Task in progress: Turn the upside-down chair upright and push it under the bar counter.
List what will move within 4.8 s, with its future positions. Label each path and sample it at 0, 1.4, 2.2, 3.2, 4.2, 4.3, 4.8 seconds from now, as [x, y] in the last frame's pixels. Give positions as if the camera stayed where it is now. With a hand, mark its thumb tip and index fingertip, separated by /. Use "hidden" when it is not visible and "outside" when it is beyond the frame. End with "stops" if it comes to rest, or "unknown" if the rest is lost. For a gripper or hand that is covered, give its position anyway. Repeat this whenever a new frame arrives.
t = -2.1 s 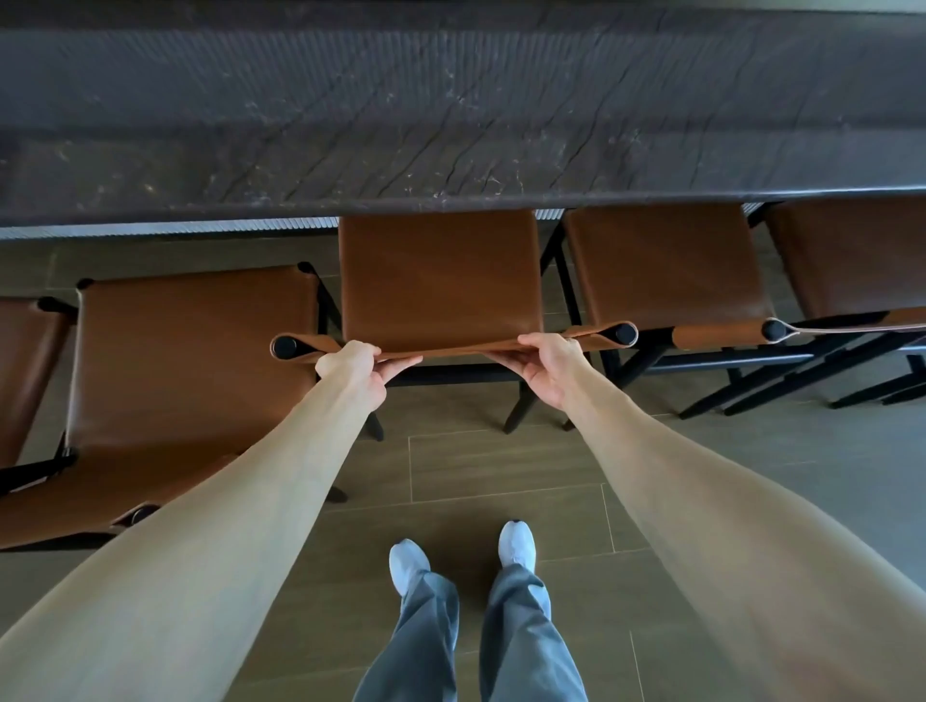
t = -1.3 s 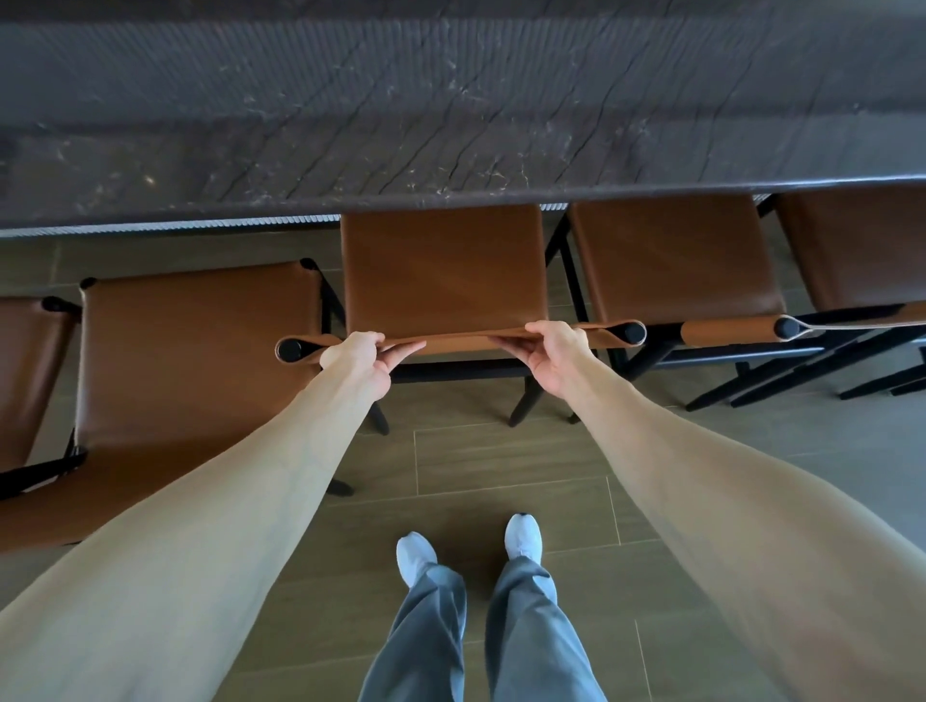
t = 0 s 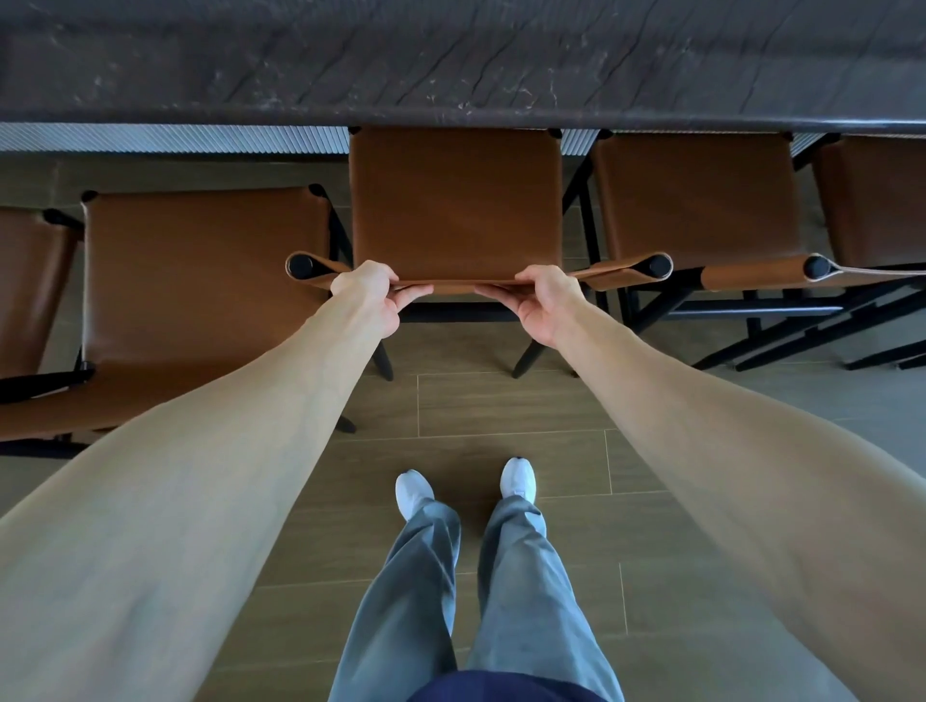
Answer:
brown leather chair with black legs: [200, 301] [200, 301] [200, 301] [200, 301] [158, 230] stops

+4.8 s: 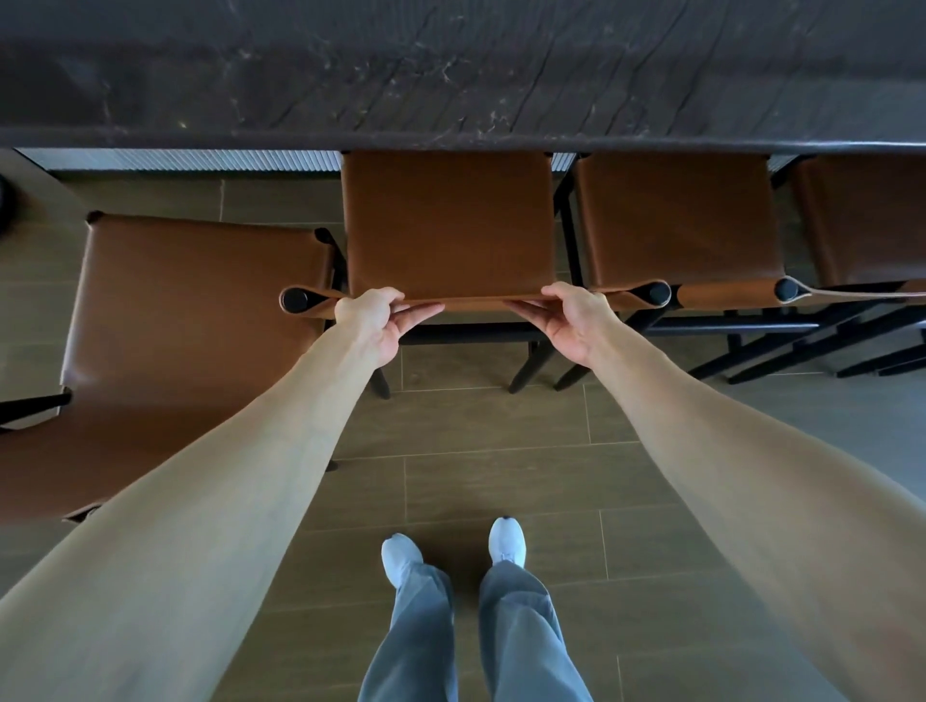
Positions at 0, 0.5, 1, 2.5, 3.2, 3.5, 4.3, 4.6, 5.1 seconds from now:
brown leather chair with black legs: [450, 243] [449, 238] [468, 232] stops
brown leather chair with black legs: [185, 327] [185, 327] [185, 327] [185, 327] [185, 327] [185, 327] [185, 327] [183, 331] [162, 285]
left hand: [406, 304]/[396, 290] [402, 314]/[385, 297] [396, 296]/[391, 311] unknown

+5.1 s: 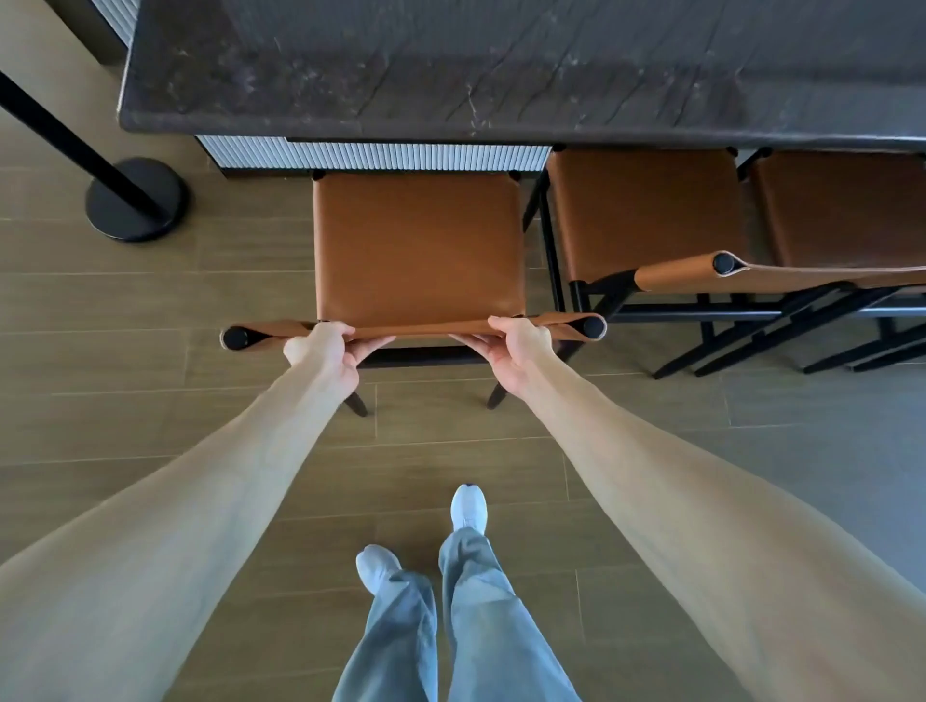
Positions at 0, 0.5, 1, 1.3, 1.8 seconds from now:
brown leather chair with black legs: [420, 266] [407, 231] stops
left hand: [360, 341]/[342, 321] [344, 289]/[327, 269] [352, 271]/[337, 254] [361, 270]/[350, 254] [360, 288]/[346, 267]
right hand: [488, 332]/[490, 311] [473, 277]/[474, 262] [477, 266]/[482, 252] [486, 261]/[498, 245] [486, 279]/[488, 262]

